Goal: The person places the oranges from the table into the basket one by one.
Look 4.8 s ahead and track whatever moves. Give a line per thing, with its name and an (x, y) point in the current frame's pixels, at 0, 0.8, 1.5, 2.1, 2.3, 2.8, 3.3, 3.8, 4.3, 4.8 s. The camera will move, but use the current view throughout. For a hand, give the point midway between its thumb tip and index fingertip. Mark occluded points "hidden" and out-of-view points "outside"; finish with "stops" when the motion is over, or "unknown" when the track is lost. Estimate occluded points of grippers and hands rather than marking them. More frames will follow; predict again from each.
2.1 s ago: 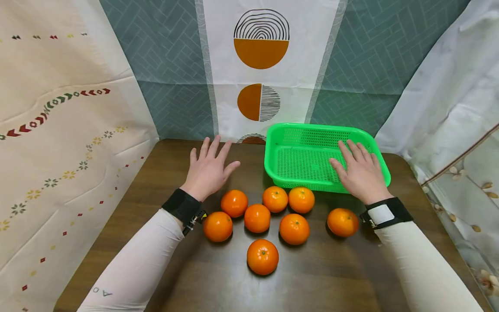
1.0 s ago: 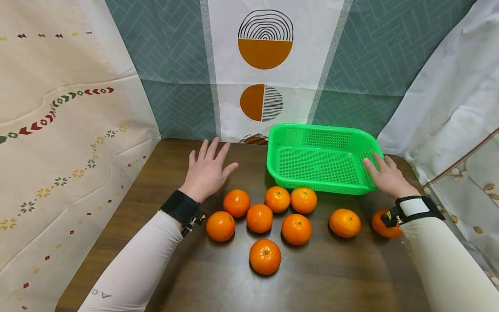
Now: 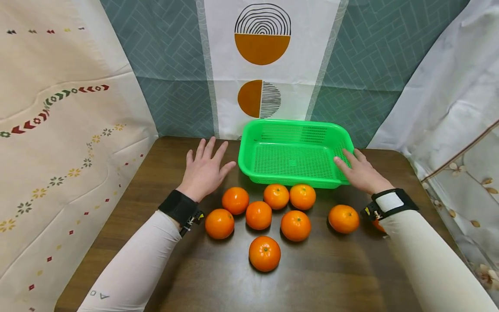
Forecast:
green plastic basket: (296, 153) (286, 153) (277, 152) stops
orange: (219, 224) (219, 224) (219, 224) (219, 224) (219, 224) (219, 224) (219, 224) (220, 225) (219, 224) (219, 212)

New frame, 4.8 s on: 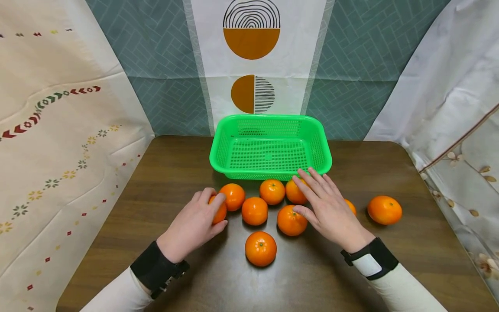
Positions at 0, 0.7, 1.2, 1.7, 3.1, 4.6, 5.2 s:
orange: (214, 210) (233, 168) (241, 151) (243, 148) (239, 158) hidden hidden
left hand: (222, 211) (242, 170) (249, 153) (252, 148) (247, 162) (248, 158) (250, 152)

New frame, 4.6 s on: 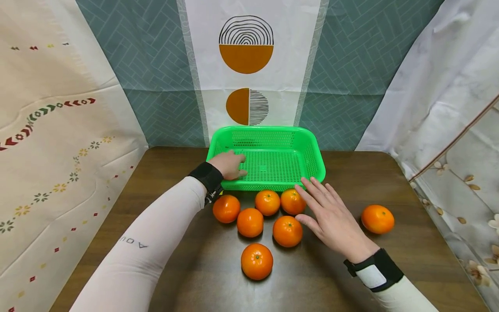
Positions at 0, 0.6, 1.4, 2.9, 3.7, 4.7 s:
left hand: (244, 167) (245, 161) (240, 166) (233, 201) (232, 202) unknown

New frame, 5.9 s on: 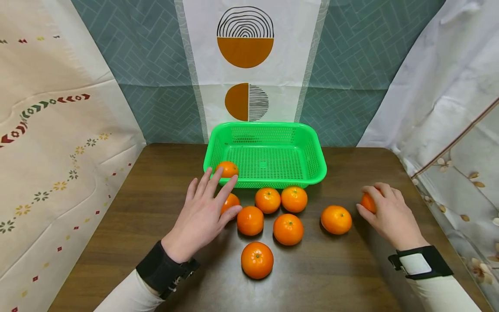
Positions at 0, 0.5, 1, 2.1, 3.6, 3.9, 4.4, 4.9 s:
orange: (376, 203) (360, 186) (345, 178) (328, 167) (287, 157) (282, 158) (276, 162) (277, 165)
left hand: (235, 194) (239, 185) (240, 181) (239, 174) (244, 167) stops
right hand: (359, 200) (344, 186) (330, 178) (313, 166) (273, 158) (267, 159) (262, 164) (263, 166)

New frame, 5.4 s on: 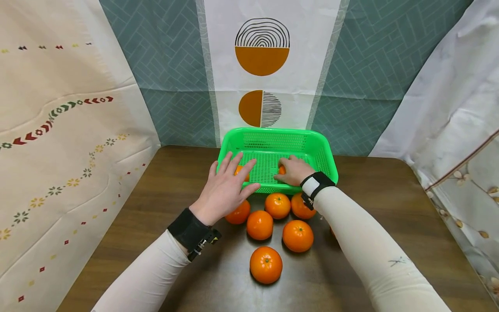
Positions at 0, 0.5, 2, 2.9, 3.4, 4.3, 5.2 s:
right hand: (275, 173) (275, 175) (275, 175) (275, 165) (279, 169) (290, 190) (298, 200)

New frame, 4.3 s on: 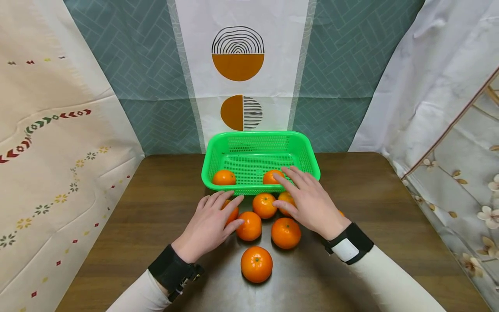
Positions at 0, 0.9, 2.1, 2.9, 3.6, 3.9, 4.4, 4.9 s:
orange: (225, 213) (225, 213) (221, 214) (225, 202) (236, 179) (241, 170) (247, 162) (248, 162)
left hand: (240, 210) (238, 219) (229, 218) (236, 207) (246, 184) (251, 174) (256, 165) (258, 165)
right hand: (273, 190) (281, 198) (284, 201) (284, 196) (289, 192) unknown

